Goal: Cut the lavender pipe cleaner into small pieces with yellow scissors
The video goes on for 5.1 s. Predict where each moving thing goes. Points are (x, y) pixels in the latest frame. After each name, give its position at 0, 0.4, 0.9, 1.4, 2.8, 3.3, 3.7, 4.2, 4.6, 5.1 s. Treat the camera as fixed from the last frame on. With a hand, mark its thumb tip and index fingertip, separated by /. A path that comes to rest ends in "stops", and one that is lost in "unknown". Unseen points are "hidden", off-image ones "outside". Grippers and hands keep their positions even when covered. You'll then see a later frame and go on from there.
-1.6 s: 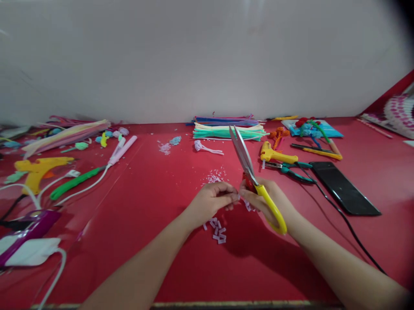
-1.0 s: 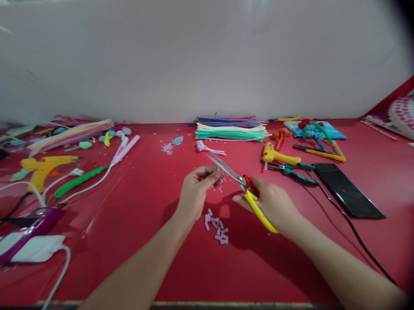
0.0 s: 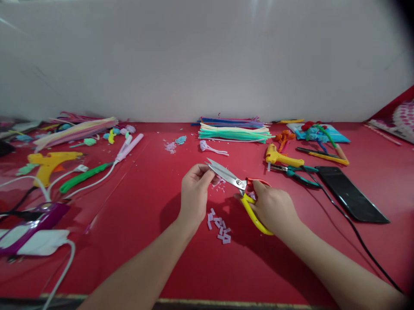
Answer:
yellow and red handled scissors: (243, 187) (243, 187) (243, 187) (251, 179) (252, 183) (257, 185) (245, 185) stops
small lavender pipe cleaner piece: (210, 167) (210, 167) (211, 167) (221, 170) hidden hidden hidden hidden hidden hidden
small lavender pipe cleaner piece: hidden hidden hidden hidden (239, 192) (242, 196) (216, 164) stops
left hand: (214, 173)/(214, 175) (214, 173)/(214, 174) (214, 171)/(214, 173) (221, 175)/(223, 175) (239, 193)/(238, 194) (244, 197)/(243, 199) (216, 170)/(219, 170) stops
right hand: (244, 196)/(255, 194) (244, 197)/(255, 195) (242, 196)/(256, 197) (250, 189)/(263, 190) (248, 192)/(253, 195) (247, 193)/(251, 199) (243, 196)/(255, 195) stops

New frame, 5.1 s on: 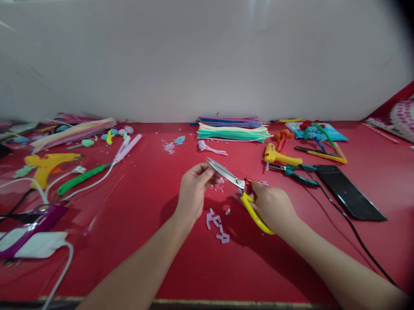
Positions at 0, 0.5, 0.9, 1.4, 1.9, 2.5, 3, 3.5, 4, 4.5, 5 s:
yellow and red handled scissors: (243, 186) (244, 185) (249, 180) (253, 184) (243, 185) (242, 186) (242, 185) (246, 181) (256, 179) (252, 184) (242, 185)
small lavender pipe cleaner piece: (212, 165) (213, 165) (226, 173) (242, 199) (215, 170) (211, 167) (212, 166) (214, 166) (242, 193) (237, 194) (212, 169)
left hand: (214, 170)/(216, 172) (214, 169)/(216, 170) (224, 175)/(228, 178) (243, 200)/(243, 203) (216, 174)/(217, 173) (214, 172)/(215, 172) (214, 172)/(216, 171) (215, 171)/(218, 171) (242, 194)/(245, 201) (238, 194)/(239, 195) (214, 174)/(215, 174)
right hand: (242, 197)/(253, 196) (244, 195)/(257, 196) (246, 189)/(253, 192) (246, 195)/(249, 199) (241, 196)/(253, 194) (242, 195)/(253, 195) (242, 196)/(254, 197) (245, 191)/(258, 193) (244, 192)/(247, 195) (244, 195)/(249, 197) (242, 197)/(253, 195)

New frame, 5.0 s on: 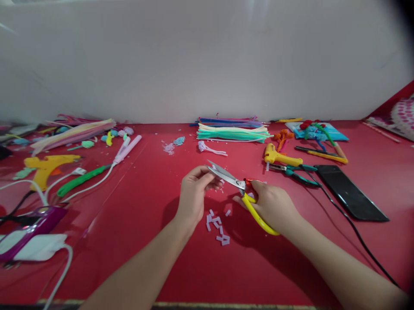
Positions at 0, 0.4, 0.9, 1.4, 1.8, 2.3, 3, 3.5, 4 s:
yellow and red handled scissors: (242, 186) (241, 188) (241, 188) (245, 184) (249, 181) (256, 182) (243, 185) stops
small lavender pipe cleaner piece: (212, 170) (210, 168) (210, 168) (212, 167) (232, 180) (243, 198) (212, 166) stops
left hand: (214, 175)/(215, 175) (212, 174)/(214, 174) (212, 174)/(214, 174) (214, 173)/(215, 172) (231, 183)/(236, 188) (243, 198)/(243, 203) (216, 173)/(216, 172) stops

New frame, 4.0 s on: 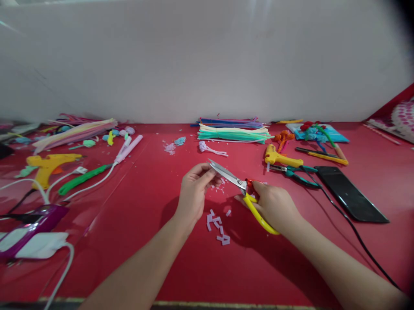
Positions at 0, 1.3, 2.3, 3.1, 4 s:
small lavender pipe cleaner piece: (228, 213) hidden (240, 199) (213, 167) (212, 167)
left hand: (215, 172)/(215, 170) (239, 200)/(245, 203) (241, 197)/(240, 201) (215, 174)/(215, 172) (214, 172)/(215, 171)
right hand: (243, 197)/(256, 198) (247, 196)/(250, 200) (246, 198)/(247, 202) (244, 197)/(256, 197) (244, 196)/(256, 196)

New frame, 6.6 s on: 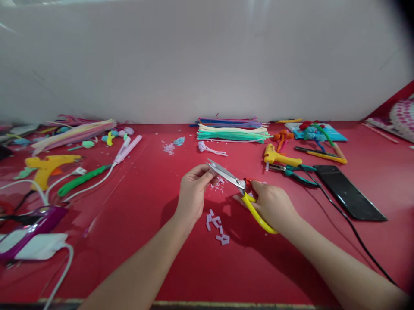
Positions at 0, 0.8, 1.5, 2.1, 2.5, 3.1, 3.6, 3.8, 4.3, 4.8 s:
yellow and red handled scissors: (243, 186) (244, 186) (261, 181) (247, 183) (241, 186) stops
small lavender pipe cleaner piece: (212, 167) (213, 167) (243, 193) (225, 172) (212, 169) stops
left hand: (215, 173)/(214, 171) (214, 172)/(216, 170) (242, 193)/(244, 201) (225, 179)/(225, 180) (214, 174)/(215, 174) stops

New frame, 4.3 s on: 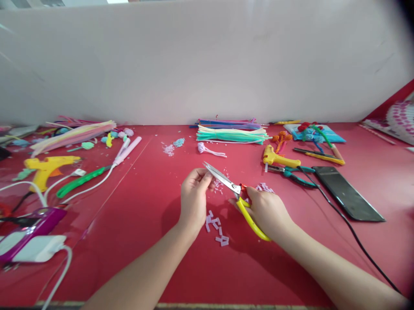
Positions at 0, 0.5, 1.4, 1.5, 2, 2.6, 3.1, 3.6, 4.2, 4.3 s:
yellow and red handled scissors: (237, 190) (239, 189) (248, 181) (249, 178) (248, 177) (250, 171) (247, 171) (245, 168) (240, 178) (240, 178)
small lavender pipe cleaner piece: (210, 171) (211, 170) (238, 193) hidden hidden hidden hidden hidden hidden hidden
small lavender pipe cleaner piece: hidden hidden hidden hidden hidden hidden hidden (225, 182) (221, 172) (221, 172)
left hand: (212, 176)/(213, 175) (211, 175)/(212, 176) (237, 194)/(241, 196) (239, 197)/(246, 195) (213, 174)/(215, 174) (234, 240)/(237, 238) (229, 247)/(231, 252) (225, 185)/(224, 184) (223, 174)/(224, 177) (225, 175)/(225, 177)
right hand: (236, 201)/(250, 204) (240, 199)/(253, 202) (252, 190)/(255, 187) (254, 188)/(256, 185) (254, 186)/(255, 177) (255, 181)/(257, 173) (250, 181)/(255, 171) (245, 179)/(254, 183) (241, 188)/(244, 179) (242, 188)/(245, 178)

